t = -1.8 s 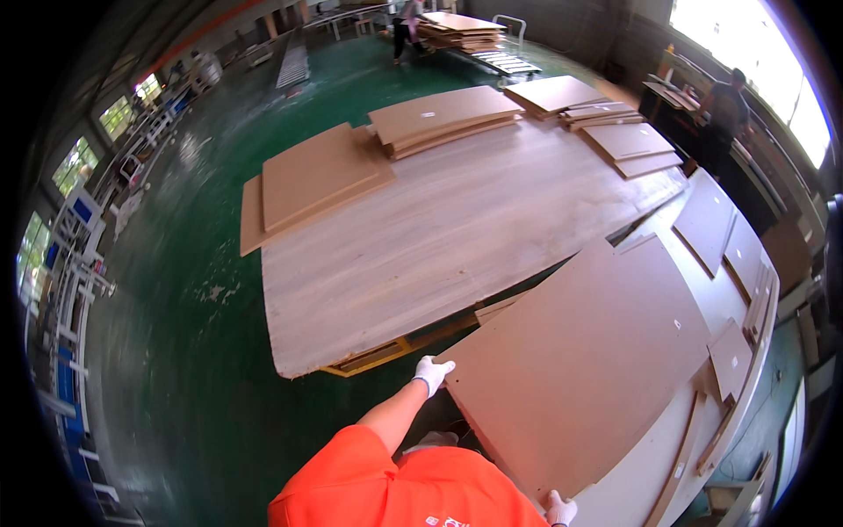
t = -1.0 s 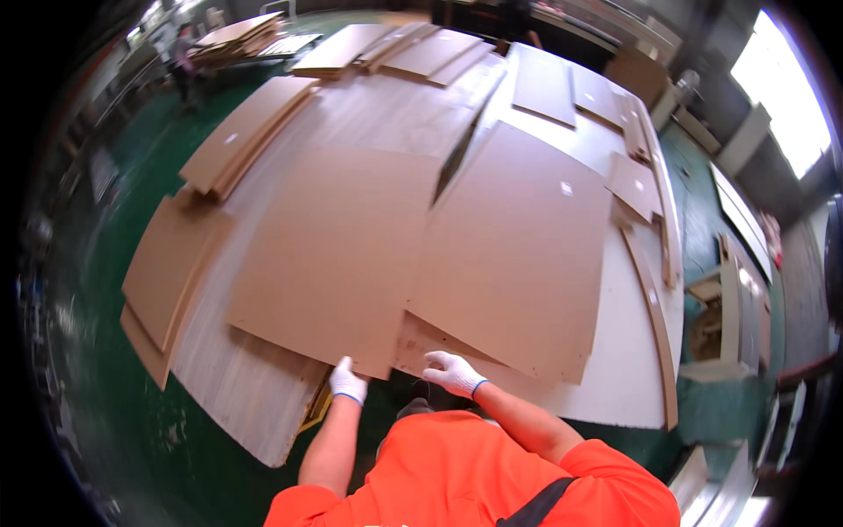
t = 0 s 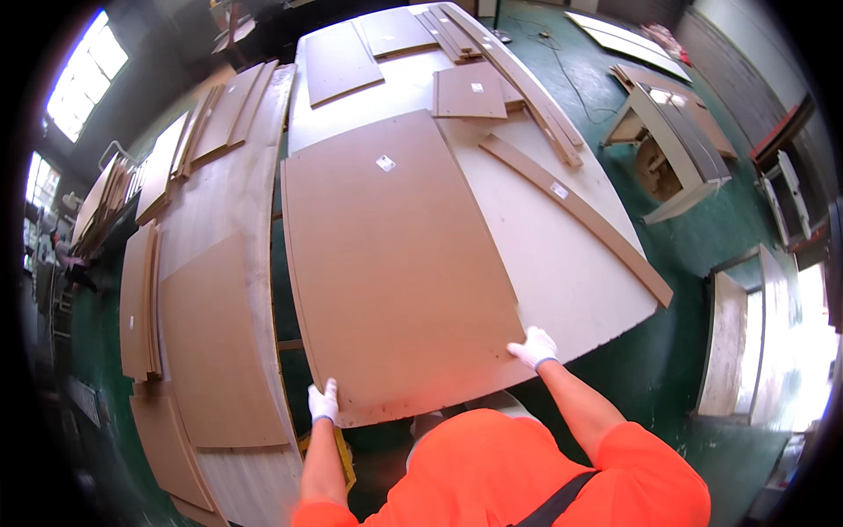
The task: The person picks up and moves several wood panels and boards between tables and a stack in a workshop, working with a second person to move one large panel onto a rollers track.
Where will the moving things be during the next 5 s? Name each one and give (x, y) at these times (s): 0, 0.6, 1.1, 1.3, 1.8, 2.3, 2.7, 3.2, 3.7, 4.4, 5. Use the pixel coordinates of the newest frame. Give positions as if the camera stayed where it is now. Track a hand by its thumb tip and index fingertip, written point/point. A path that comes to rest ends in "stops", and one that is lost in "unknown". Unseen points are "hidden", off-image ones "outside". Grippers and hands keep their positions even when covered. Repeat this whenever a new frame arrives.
notched brown panels with white label: (395, 263) (397, 292) (428, 307) (463, 306) (650, 262) (713, 248) (729, 229) (722, 194) (689, 153) (686, 138) (686, 138)
long narrow wood strip with label: (582, 211) (582, 211) (582, 211) (582, 211) (582, 211) (582, 211) (582, 211) (582, 211) (582, 211) (586, 238) (576, 213)
left hand: (333, 381)/(321, 383) (357, 438)/(359, 447) (316, 342)/(330, 345) (332, 336)/(337, 351) (515, 244)/(515, 268) (637, 203)/(632, 221) (674, 187)/(662, 195) (668, 167)/(659, 172) (647, 247)/(638, 251) (632, 402)/(634, 403) (509, 466)/(512, 467)
right hand: (511, 347)/(529, 340) (523, 371)/(532, 364) (550, 362)/(556, 367) (574, 366)/(578, 373) (678, 368)/(673, 376) (721, 344)/(716, 355) (738, 315)/(732, 325) (729, 279)/(724, 289) (685, 207)/(678, 209) (650, 300)/(655, 299) (583, 365)/(565, 346)

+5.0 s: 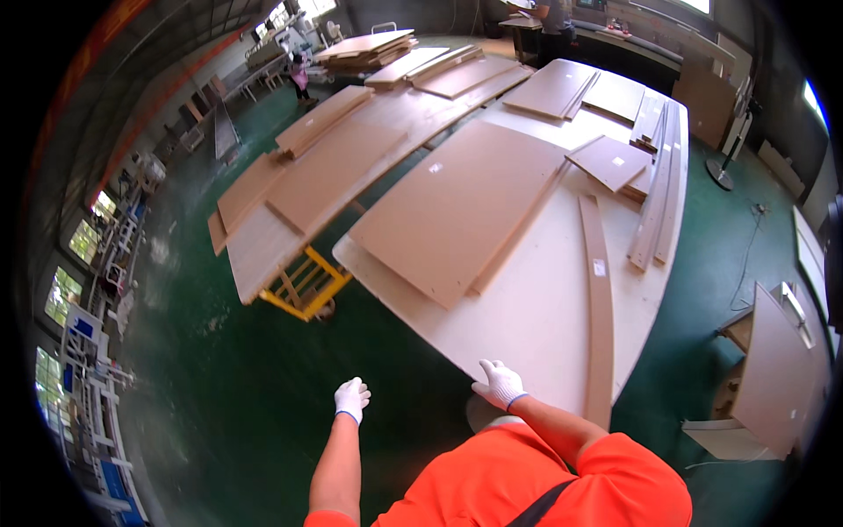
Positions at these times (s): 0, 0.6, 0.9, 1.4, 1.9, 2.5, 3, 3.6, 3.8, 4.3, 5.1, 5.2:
plain brown panel with drilled holes: (335, 174) (335, 174) (335, 174) (335, 174) (335, 174) (335, 174) (335, 174) (335, 174) (335, 174) (322, 174) (336, 179) (340, 195)
rectangular brown panel with white label: (461, 204) (463, 201) (468, 193) (461, 185) (465, 187) (459, 186) (462, 179) (449, 185) (441, 199) (404, 195) stops
left hand: (359, 380)/(359, 385) (361, 258)/(350, 263) (381, 241)/(368, 239) (388, 214)/(379, 211) (394, 227)/(383, 223) (385, 239)/(377, 235) (391, 234)/(387, 235) (388, 260)/(376, 262) (389, 267)/(374, 269) (317, 252)/(321, 258) (361, 235)/(366, 243) (373, 264)/(380, 268)
right hand: (475, 389)/(484, 364) (441, 329)/(450, 303) (469, 310)/(475, 286) (467, 273)/(501, 274) (500, 280)/(512, 292) (481, 309)/(493, 322) (486, 303)/(498, 317) (494, 317)/(507, 322) (493, 339)/(506, 340) (442, 305)/(463, 300) (370, 248)/(375, 254) (384, 242)/(385, 253)

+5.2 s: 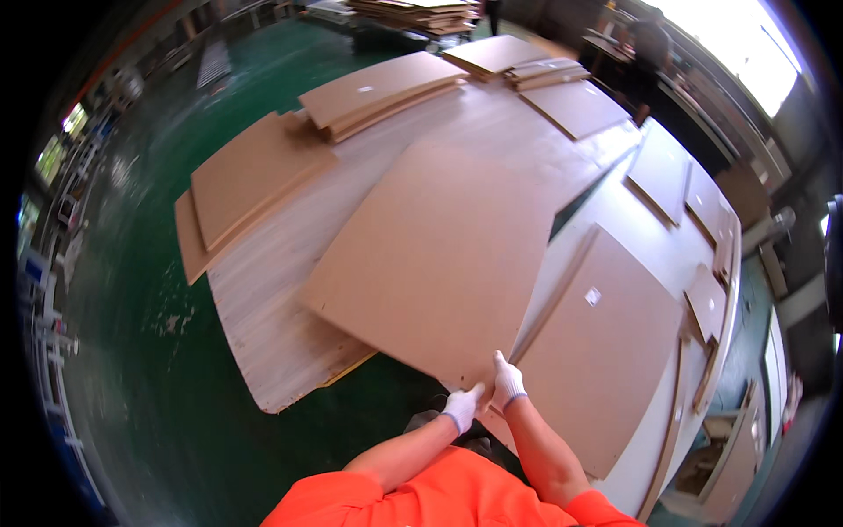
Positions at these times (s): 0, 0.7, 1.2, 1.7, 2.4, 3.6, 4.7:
plain brown panel with drilled holes: (435, 263) (589, 353) (600, 349) stops
small stack of wide brown panels: (250, 182) (250, 182) (250, 182) (250, 182) (250, 182) (241, 248) (301, 243)
left hand: (478, 381)/(479, 381) (433, 373)/(439, 372) (474, 376)/(461, 373) (377, 439)/(376, 431) (213, 373)/(216, 375) (244, 363)/(250, 364) (170, 262)/(175, 264)
right hand: (499, 356)/(491, 365) (604, 440)/(597, 447) (602, 441)/(609, 447) (488, 425)/(515, 410) (338, 386)/(354, 374) (257, 364)/(258, 370) (225, 300)/(238, 296)

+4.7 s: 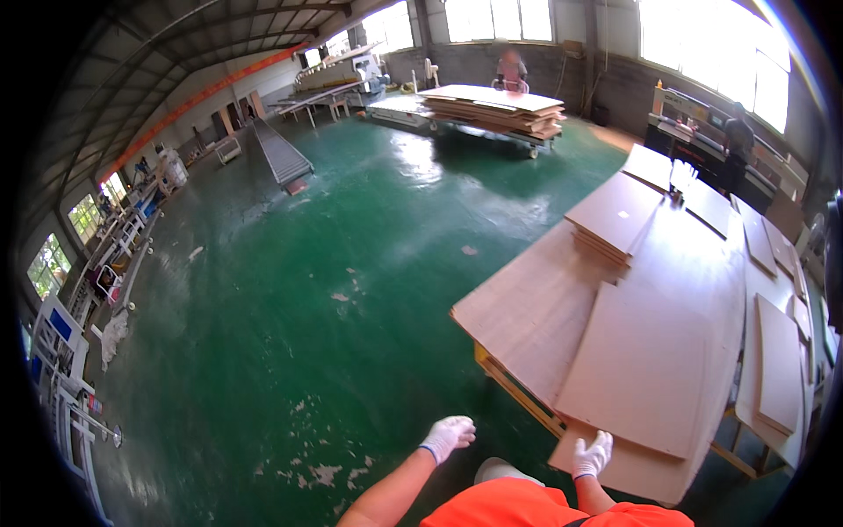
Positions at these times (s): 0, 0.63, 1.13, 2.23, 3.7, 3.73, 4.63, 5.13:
left hand: (468, 420)/(470, 421) (322, 355)/(321, 357) (338, 230)/(338, 232) (456, 132)/(454, 134) (495, 120)/(497, 126) stops
right hand: (579, 442)/(600, 432) (430, 292)/(440, 289) (447, 232)/(456, 236) (511, 163)/(517, 169) (543, 117)/(551, 122) (543, 117)/(551, 122) (542, 114)/(549, 119) (542, 111)/(549, 115)

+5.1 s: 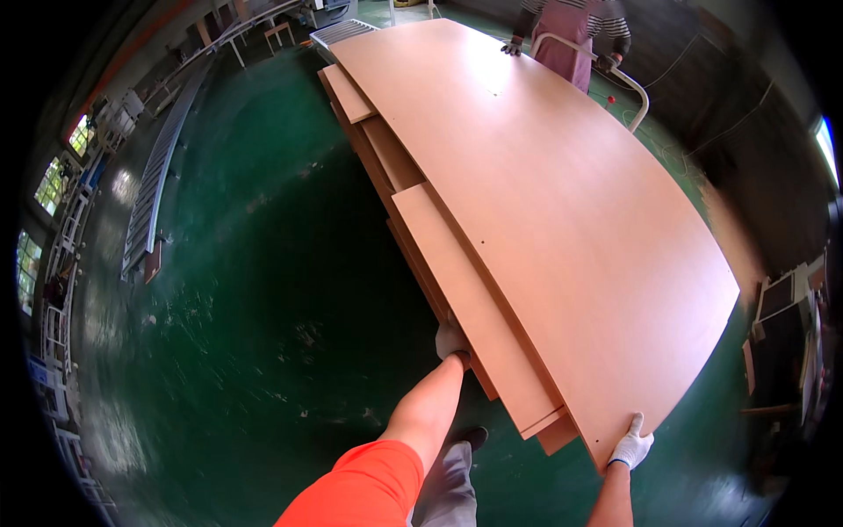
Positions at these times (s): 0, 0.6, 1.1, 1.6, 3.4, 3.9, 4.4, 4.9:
wheeled cart stacked with large panels: (540, 217) (543, 213) (551, 209) (589, 242) (533, 154) (546, 145) (535, 130) (516, 113)
left hand: (454, 308)/(462, 326) (458, 313)/(459, 334) (465, 325)/(460, 329) (453, 287)/(447, 295) (421, 271)/(418, 255) (412, 224)/(411, 228) (411, 225)/(413, 236) (413, 234)/(421, 253)
right hand: (640, 413)/(646, 428) (643, 417)/(651, 434) (640, 418)/(648, 433) (649, 381)/(658, 404) (663, 383)/(677, 395) (589, 401)/(634, 370) (599, 396)/(642, 363) (620, 389)/(660, 355)

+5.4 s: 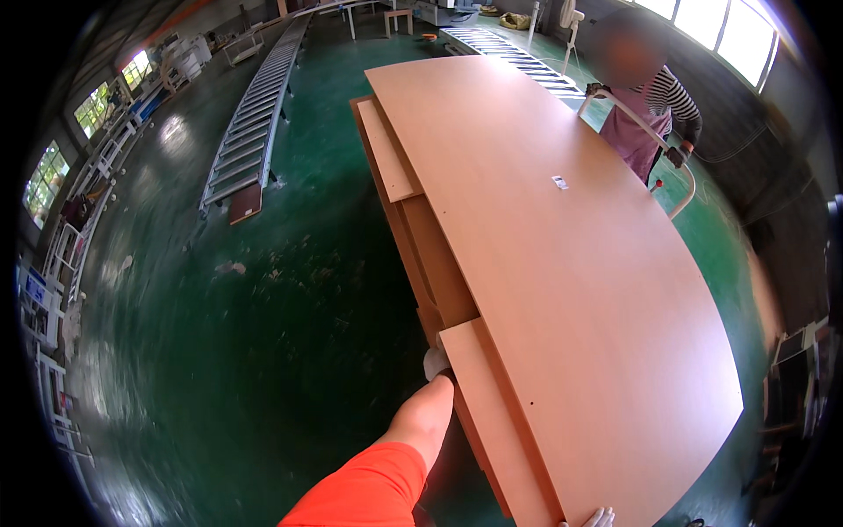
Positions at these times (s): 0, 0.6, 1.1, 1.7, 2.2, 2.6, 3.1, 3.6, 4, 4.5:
wheeled cart stacked with large panels: (566, 270) (518, 304) (480, 318) (422, 338) (387, 393) (342, 428) (309, 431) (305, 433) (307, 440) (317, 455)
left hand: (440, 333)/(443, 355) (404, 367)/(413, 387) (373, 384)/(383, 402) (337, 412)/(351, 424) (298, 431)/(312, 446) (267, 440)/(283, 455) (252, 432)/(266, 447) (243, 431)/(258, 447) (253, 436)/(265, 451) (259, 439)/(271, 453)
right hand: (564, 522)/(605, 506) outside outside outside outside outside outside outside outside outside

